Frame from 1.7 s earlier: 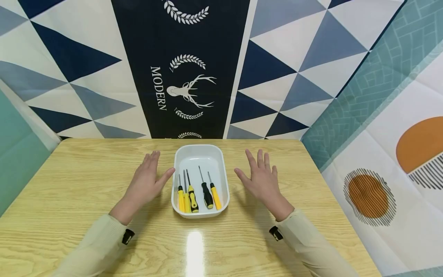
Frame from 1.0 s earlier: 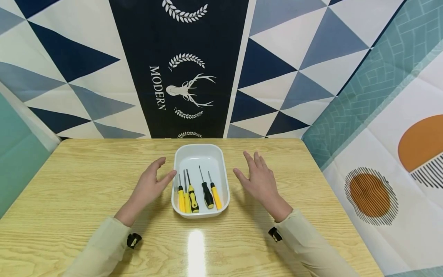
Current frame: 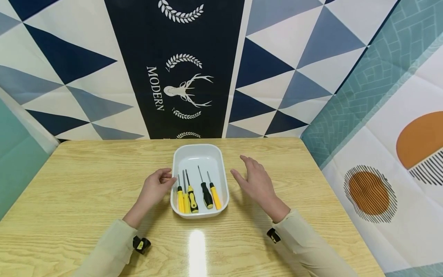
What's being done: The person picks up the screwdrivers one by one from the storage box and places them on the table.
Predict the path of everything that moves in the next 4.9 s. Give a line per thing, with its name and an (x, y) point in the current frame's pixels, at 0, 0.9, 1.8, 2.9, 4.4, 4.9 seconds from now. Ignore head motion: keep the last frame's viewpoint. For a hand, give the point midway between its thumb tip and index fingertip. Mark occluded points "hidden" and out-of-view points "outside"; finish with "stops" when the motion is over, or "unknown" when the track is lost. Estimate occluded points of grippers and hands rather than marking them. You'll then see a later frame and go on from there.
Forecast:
right hand: (244, 163) (245, 166) (239, 171) (230, 174) (218, 180) (215, 183)

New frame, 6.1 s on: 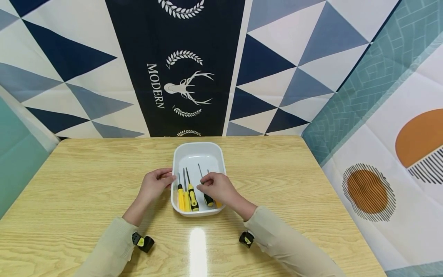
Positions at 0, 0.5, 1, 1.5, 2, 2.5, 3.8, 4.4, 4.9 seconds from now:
right hand: (206, 186) (204, 187) (200, 189) (198, 192) (197, 193) (197, 194) (201, 200) (201, 196) (199, 195)

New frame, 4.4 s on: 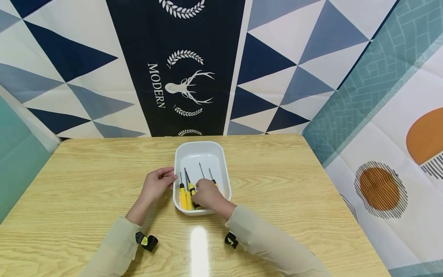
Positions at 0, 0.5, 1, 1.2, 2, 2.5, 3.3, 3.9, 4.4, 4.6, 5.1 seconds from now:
yellow and black patterned screwdriver: (192, 191) (192, 188) (192, 188) (192, 187) (193, 185) (195, 182) (198, 180) (200, 179) (202, 176) (203, 176) (205, 173)
right hand: (203, 195) (201, 193) (200, 193) (200, 192) (201, 190) (202, 187) (205, 185) (206, 183) (208, 180) (209, 179) (212, 177)

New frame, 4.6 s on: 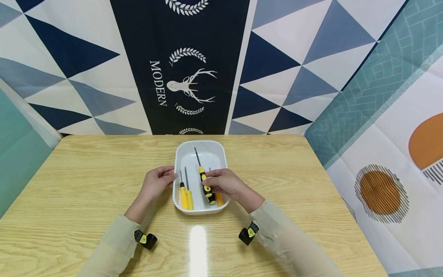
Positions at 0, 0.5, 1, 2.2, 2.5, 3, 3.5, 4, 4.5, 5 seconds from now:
yellow and black patterned screwdriver: (204, 175) (206, 173) (210, 172) (220, 169) (223, 168) (230, 166) (233, 166) (235, 168) (239, 169) (242, 173)
right hand: (210, 179) (212, 177) (216, 176) (228, 173) (231, 172) (236, 170) (240, 169) (243, 171) (246, 173) (248, 176)

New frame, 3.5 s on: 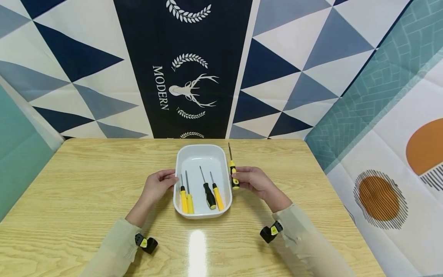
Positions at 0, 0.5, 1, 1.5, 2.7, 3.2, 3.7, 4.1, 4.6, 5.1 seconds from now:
yellow and black patterned screwdriver: (233, 169) (236, 171) (239, 173) (242, 176) stops
right hand: (240, 172) (243, 175) (246, 177) (249, 179) (251, 181) stops

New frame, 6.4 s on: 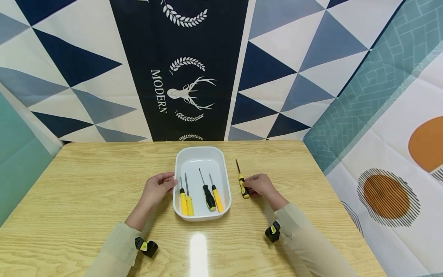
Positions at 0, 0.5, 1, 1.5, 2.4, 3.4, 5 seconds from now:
right hand: (251, 183) (251, 182) (254, 180) (252, 179) (249, 176) (240, 175) (226, 183)

